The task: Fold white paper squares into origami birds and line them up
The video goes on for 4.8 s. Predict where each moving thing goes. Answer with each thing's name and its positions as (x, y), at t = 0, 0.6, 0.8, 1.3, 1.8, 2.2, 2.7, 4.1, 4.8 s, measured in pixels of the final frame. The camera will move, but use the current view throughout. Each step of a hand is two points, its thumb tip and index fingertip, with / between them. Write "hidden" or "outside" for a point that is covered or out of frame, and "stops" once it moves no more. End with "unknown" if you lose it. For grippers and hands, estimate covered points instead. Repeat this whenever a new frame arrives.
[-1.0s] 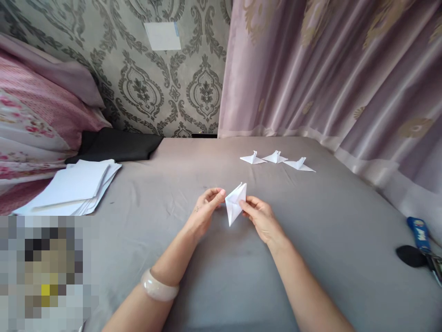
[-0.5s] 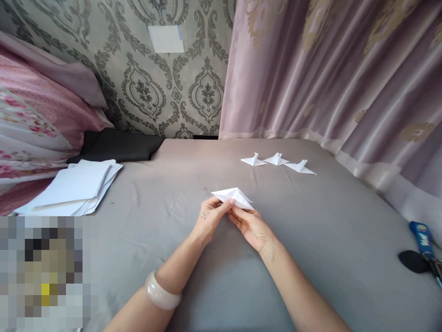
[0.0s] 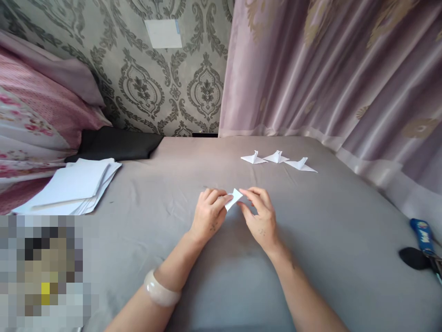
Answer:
folded white origami paper: (233, 199) (230, 208) (229, 207) (230, 204) (229, 203) (229, 203) (229, 202) (229, 203) (230, 211)
left hand: (225, 201)/(233, 198) (223, 214)/(230, 218) (220, 213)/(227, 216) (222, 211)/(223, 217) (222, 208)/(221, 214) (222, 207)/(220, 213) (222, 208)/(221, 211) (216, 201)/(220, 199) (224, 212)/(225, 204)
right hand: (244, 202)/(239, 193) (240, 214)/(233, 213) (241, 213)/(233, 212) (238, 212)/(235, 216) (238, 209)/(236, 214) (238, 208)/(237, 213) (237, 208)/(238, 212) (248, 208)/(240, 205) (237, 217)/(236, 208)

